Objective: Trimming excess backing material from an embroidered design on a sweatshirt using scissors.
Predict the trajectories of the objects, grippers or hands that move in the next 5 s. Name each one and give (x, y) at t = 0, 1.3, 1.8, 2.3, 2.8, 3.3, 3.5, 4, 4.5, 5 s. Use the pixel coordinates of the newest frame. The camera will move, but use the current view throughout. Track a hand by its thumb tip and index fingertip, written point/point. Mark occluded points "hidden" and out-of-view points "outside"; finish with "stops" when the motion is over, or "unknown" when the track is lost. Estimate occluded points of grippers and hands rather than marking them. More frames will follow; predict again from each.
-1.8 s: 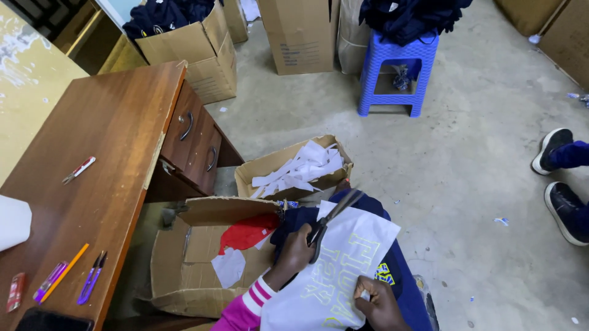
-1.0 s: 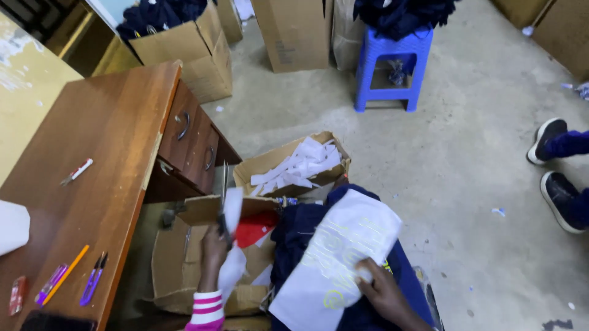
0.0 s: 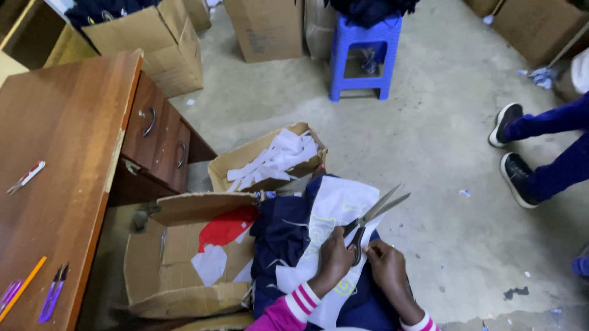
large black-handled scissors: (366, 219) (346, 210) (284, 199) (249, 192) (257, 192) (250, 187) (234, 195) (246, 257) (259, 271) (303, 319)
navy embroidered sweatshirt with white backing: (318, 250) (314, 246) (324, 235) (324, 235) (324, 235) (324, 235) (324, 235) (319, 246) (322, 240) (316, 240)
long white backing strip: hidden (484, 264) (301, 206) (291, 191) (268, 163) (265, 155) hidden hidden hidden hidden
left hand: (353, 245)/(345, 233) (339, 234)/(334, 228) (310, 201)/(306, 205) (270, 188)/(277, 185) (279, 192)/(276, 193) (268, 186)/(267, 186) (248, 192)/(252, 194) (269, 284)/(274, 275) (284, 302)/(288, 309) outside
right hand: (365, 247)/(367, 251) (459, 283)/(464, 277) (317, 258)/(321, 261) (301, 218)/(303, 218) (280, 136)/(288, 137) (291, 129)/(290, 134) (331, 159)/(328, 162) (332, 291)/(327, 269) (341, 271)/(339, 265) (343, 246)/(339, 250)

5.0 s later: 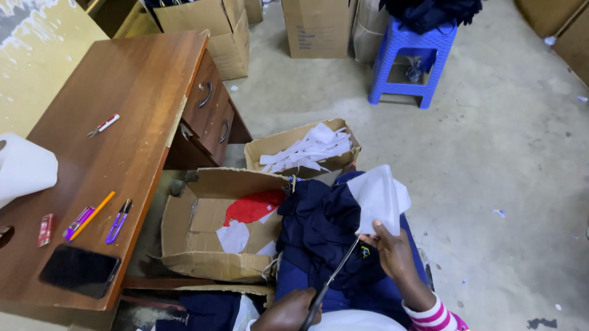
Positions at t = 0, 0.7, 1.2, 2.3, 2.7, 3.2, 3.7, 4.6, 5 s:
large black-handled scissors: (329, 280) (335, 268) (331, 259) (326, 256) (329, 247) (289, 192) (299, 218) (381, 171) (281, 203)
navy embroidered sweatshirt with white backing: (342, 225) (340, 228) (339, 225) (339, 227) (338, 224) (342, 220) (345, 222) (369, 236) (353, 214)
curved white backing piece: hidden hidden hidden hidden hidden (362, 268) (354, 261) (424, 295) (425, 233)
left hand: (316, 312)/(314, 313) (329, 301)/(323, 296) (325, 295)/(322, 295) (325, 287)/(325, 288) (327, 274)/(322, 276) (299, 210)/(293, 209) (336, 235)/(322, 245) (384, 198)/(381, 194) (316, 212)/(308, 211)
right hand: (376, 221)/(371, 226) (357, 245)/(353, 230) (347, 256)/(342, 246) (344, 269)/(342, 250) (348, 267)/(348, 246) (368, 260)/(358, 238) (348, 239)/(336, 232) (406, 278)/(401, 258) (422, 196)/(424, 195)

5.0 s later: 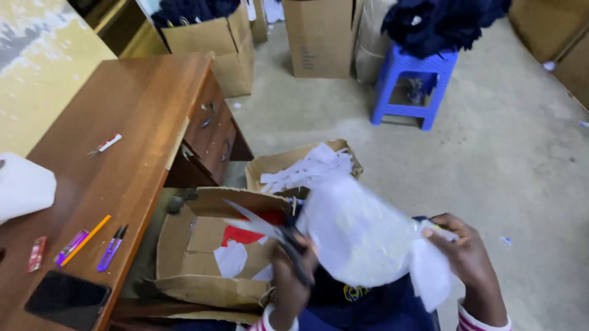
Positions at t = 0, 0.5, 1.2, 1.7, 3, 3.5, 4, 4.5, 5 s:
large black-handled scissors: (279, 234) (287, 235) (278, 229) (291, 209) (316, 306) (322, 298) (331, 288) (332, 278) (323, 272)
navy embroidered sweatshirt with white backing: (354, 246) (348, 258) (352, 250) (352, 256) (342, 247) stops
curved white backing piece: (430, 271) (408, 266) (340, 308) (362, 322) (372, 295) (352, 305) (353, 316) (353, 321) (365, 312)
left hand: (316, 245)/(307, 244) (308, 254)/(302, 247) (306, 252)/(297, 249) (314, 235)/(313, 230) outside outside (323, 324)/(314, 314) (323, 304)/(323, 305) (303, 302)/(301, 291)
right hand: (426, 231)/(429, 229) (419, 247)/(409, 239) (337, 277)/(340, 263) (352, 291)/(350, 294) (360, 249)/(380, 269) (347, 258)/(370, 277) (347, 272)/(373, 293) (345, 284)/(343, 294) (370, 305)/(358, 271)

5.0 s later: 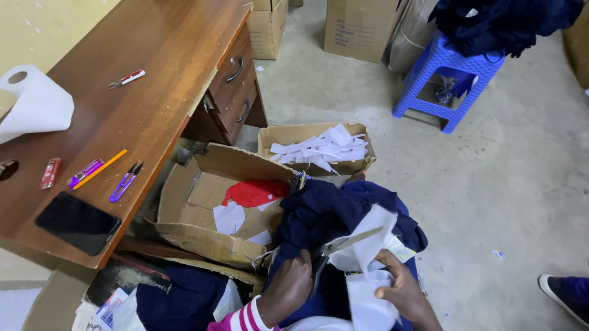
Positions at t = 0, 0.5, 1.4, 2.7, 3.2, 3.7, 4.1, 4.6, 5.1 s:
large black-handled scissors: (329, 250) (335, 256) (319, 206) (274, 194) (313, 204) (344, 212) (335, 211) (313, 203) (300, 222)
navy embroidered sweatshirt with white backing: (345, 232) (347, 232) (352, 231) (327, 237) (327, 237) (327, 237) (341, 253) (369, 228) (337, 254)
curved white backing piece: (370, 296) (374, 292) (367, 285) (372, 194) (343, 147) (339, 143) stops
left hand: (305, 275)/(305, 264) (313, 282)/(313, 276) (332, 229)/(311, 213) (295, 210)/(293, 212) unknown
right hand: (377, 290)/(367, 257) (363, 264)/(371, 277) (378, 279)/(374, 279) (374, 195)/(372, 188) (348, 154)/(349, 153) (354, 142)/(351, 145) (382, 228)/(392, 224) (440, 247)/(443, 236) (343, 276)/(335, 282)

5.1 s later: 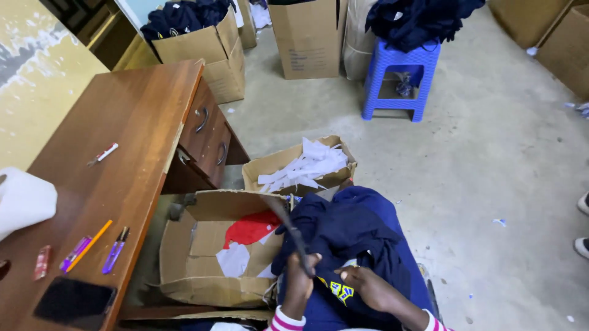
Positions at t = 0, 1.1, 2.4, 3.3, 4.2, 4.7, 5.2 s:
large black-handled scissors: (293, 234) (316, 229) (279, 232) (309, 222) (329, 221) (273, 205) (322, 222)
navy embroidered sweatshirt with white backing: (342, 257) (337, 248) (328, 261) (333, 237) (339, 236) (326, 229) (335, 247)
left hand: (320, 254)/(306, 260) (335, 264)/(345, 247) (295, 242)/(287, 244) (310, 245)/(305, 238) (333, 243)/(323, 239) (296, 215)/(289, 212) (342, 249)/(344, 246)
right hand: (342, 272)/(338, 280) (348, 285)/(348, 267) (339, 257)/(349, 267) (378, 179)/(375, 182) (327, 268)/(326, 266) (324, 280)/(328, 281) (354, 245)/(349, 243)

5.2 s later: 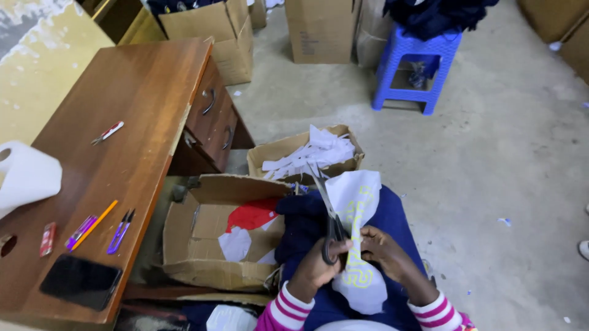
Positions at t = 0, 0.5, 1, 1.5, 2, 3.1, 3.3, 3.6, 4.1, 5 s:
large black-handled scissors: (331, 215) (323, 233) (307, 230) (318, 231) (306, 237) (330, 209) (309, 202) (248, 195) (333, 209) (385, 234)
navy embroidered sweatshirt with white backing: (339, 239) (338, 235) (345, 238) (353, 241) (349, 247) (341, 254) (338, 255) (331, 249) stops
thin white backing strip: hidden hidden hidden hidden hidden hidden (307, 224) (267, 234) hidden hidden
left hand: (350, 244)/(352, 240) (338, 260)/(340, 254) (330, 254)/(324, 250) (343, 258)/(339, 256) (326, 281)/(325, 267) (318, 227)/(318, 224) (299, 220)/(297, 212) (246, 209)/(240, 212) (326, 229)/(324, 224) (367, 250)/(365, 248)
right hand: (361, 240)/(356, 237) (377, 241)/(372, 235) (391, 241)/(387, 232) (397, 255)/(382, 244) (389, 267)/(379, 254) (379, 252)/(378, 244) (379, 257)/(378, 249) (373, 264)/(373, 259) (358, 255)/(357, 246) (382, 256)/(387, 265)

